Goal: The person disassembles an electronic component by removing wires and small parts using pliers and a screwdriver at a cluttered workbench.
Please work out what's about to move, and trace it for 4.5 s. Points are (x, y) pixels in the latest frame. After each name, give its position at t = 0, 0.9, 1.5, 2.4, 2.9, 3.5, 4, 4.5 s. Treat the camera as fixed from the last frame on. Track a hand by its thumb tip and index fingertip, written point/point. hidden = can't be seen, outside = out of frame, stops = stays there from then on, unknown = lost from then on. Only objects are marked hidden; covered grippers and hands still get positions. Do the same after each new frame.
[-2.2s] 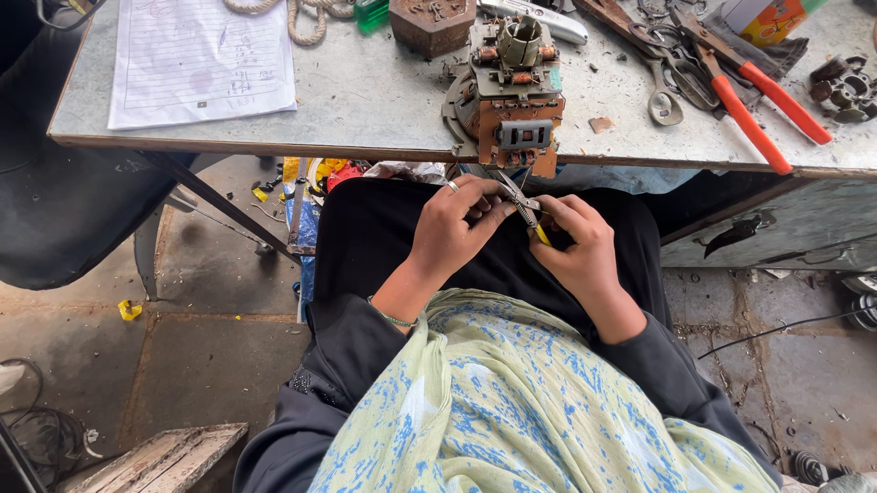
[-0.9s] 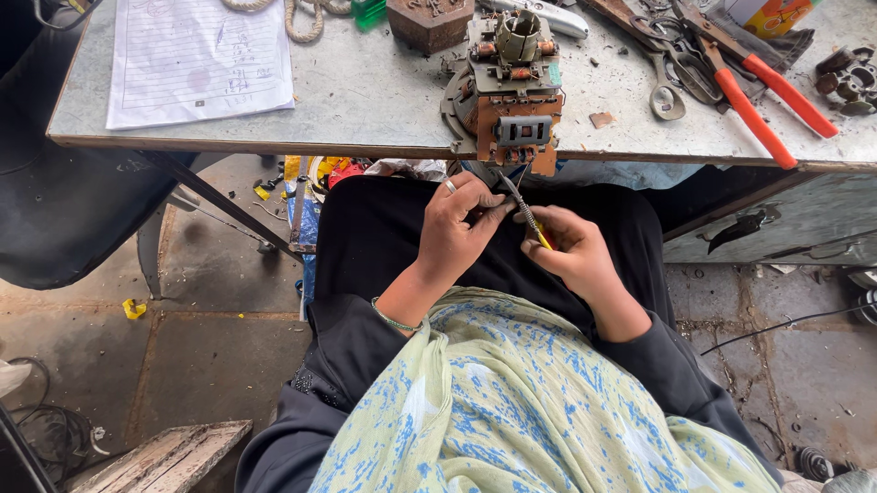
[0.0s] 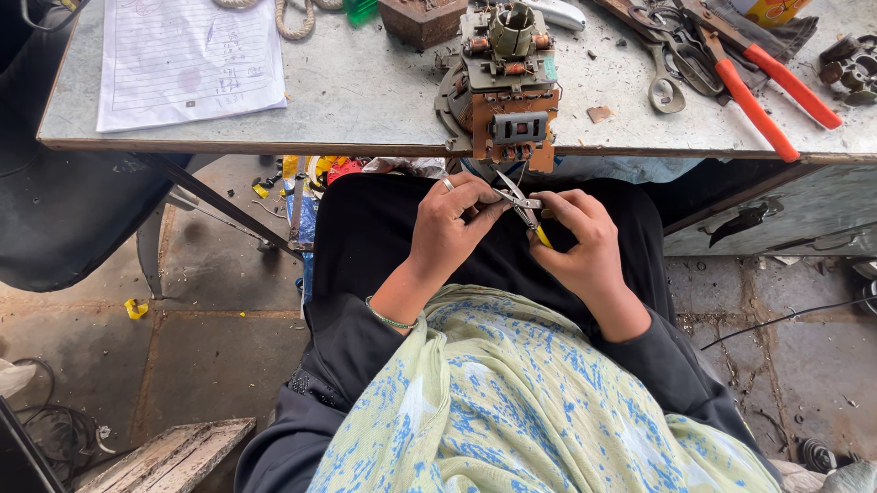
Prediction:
long-nose pliers with red and yellow handles: (529, 212) (549, 208) (528, 222) (543, 219) (541, 219) (608, 114) (591, 95) (591, 95)
deflection yoke with brown circuit board: (508, 88) (508, 88) (508, 88) (508, 88) (508, 88) (508, 88) (528, 101) (522, 96)
left hand: (506, 205)/(496, 201) (485, 193)/(481, 198) (498, 197)/(504, 181) (514, 205)/(511, 185) (504, 200)/(507, 196) (533, 198)/(523, 172) (600, 139)/(601, 23) (563, 130)/(610, 46)
right hand: (535, 238)/(534, 197) (540, 233)/(539, 209) (537, 251)/(534, 208) (545, 250)/(550, 207) (548, 248)/(554, 207) (621, 147)/(655, 96) (570, 184)/(572, 180) (554, 198)/(532, 210)

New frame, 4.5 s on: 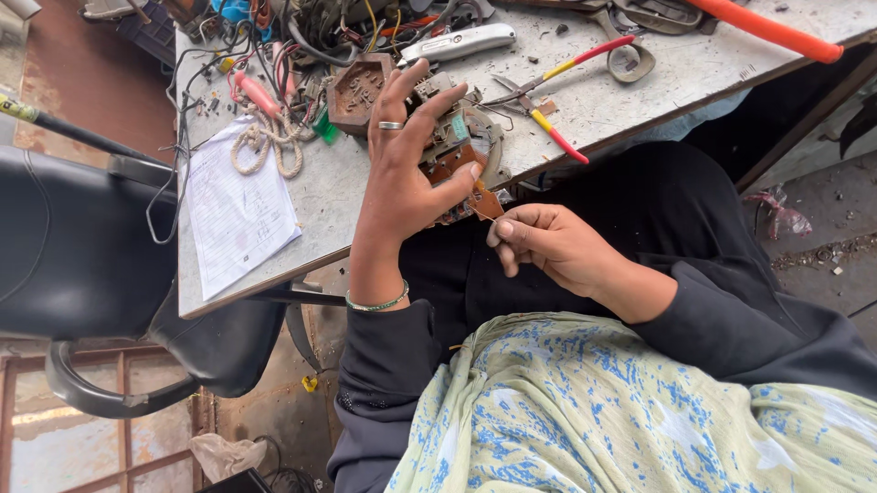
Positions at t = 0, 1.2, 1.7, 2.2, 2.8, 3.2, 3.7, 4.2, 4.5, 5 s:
deflection yoke with brown circuit board: (449, 145) (441, 149) (449, 144) (450, 144) (450, 147) (450, 149) (444, 156) (432, 169) (428, 165) (418, 164)
left hand: (470, 172)/(460, 94) (450, 227)/(421, 215) (423, 219)/(427, 200) (430, 226)/(436, 206) (436, 231)/(429, 203) (438, 241)/(426, 210) (451, 234)/(390, 197) (458, 243)/(370, 212) (456, 230)/(406, 211) (462, 224)/(446, 214)
right hand: (505, 223)/(494, 240) (498, 233)/(496, 192) (500, 207)/(494, 175) (491, 226)/(492, 179) (484, 240)/(484, 169) (489, 233)/(481, 182) (482, 222)/(475, 189) (473, 265)/(447, 222) (491, 238)/(470, 198) (492, 225)/(471, 193)

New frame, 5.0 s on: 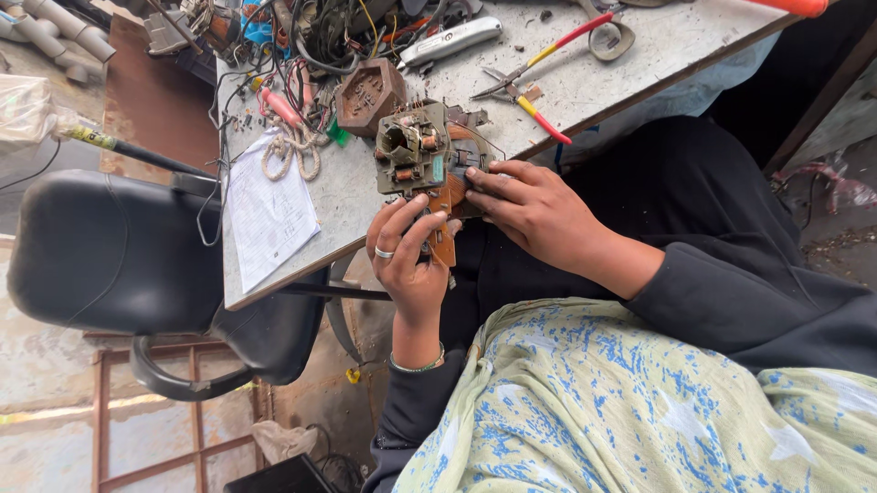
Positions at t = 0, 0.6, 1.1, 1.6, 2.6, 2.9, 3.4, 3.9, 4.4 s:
deflection yoke with brown circuit board: (426, 170) (427, 174) (431, 162) (444, 162) (432, 169) (443, 164) (442, 171) (420, 178) (411, 173)
left hand: (459, 222)/(441, 214) (457, 217)/(421, 181) (459, 192)/(433, 149) (455, 166)/(417, 132) (475, 244)/(473, 227) (412, 222)/(391, 199) (435, 221)/(429, 201) (423, 223)/(401, 204) (437, 225)/(392, 194)
right hand: (492, 222)/(469, 193) (492, 225)/(473, 184) (499, 218)/(477, 175) (501, 203)/(484, 179) (497, 197)/(485, 171) (493, 165)/(486, 151) (489, 160)/(487, 131) (464, 222)/(456, 156) (461, 201)/(435, 178)

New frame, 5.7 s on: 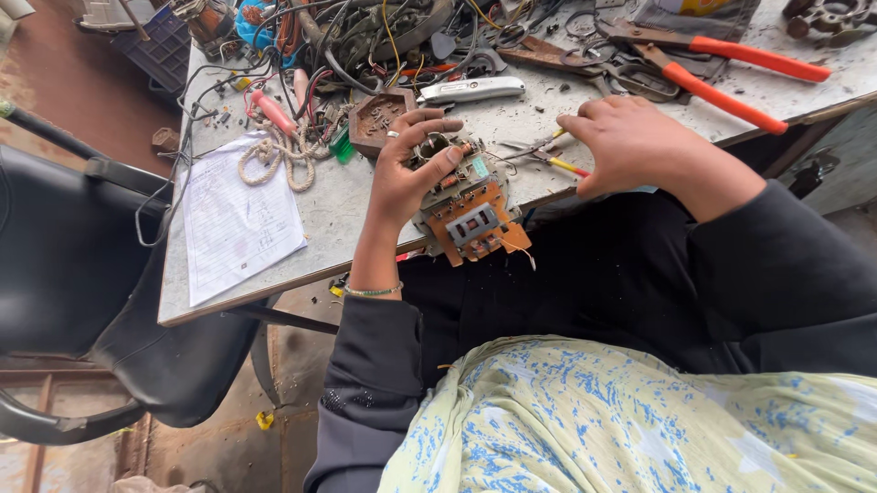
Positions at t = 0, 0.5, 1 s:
long-nose pliers with red and yellow handles: (554, 152) (558, 184) (533, 215)
right hand: (588, 181)/(568, 111) (574, 202)/(564, 160) (558, 240)/(543, 200)

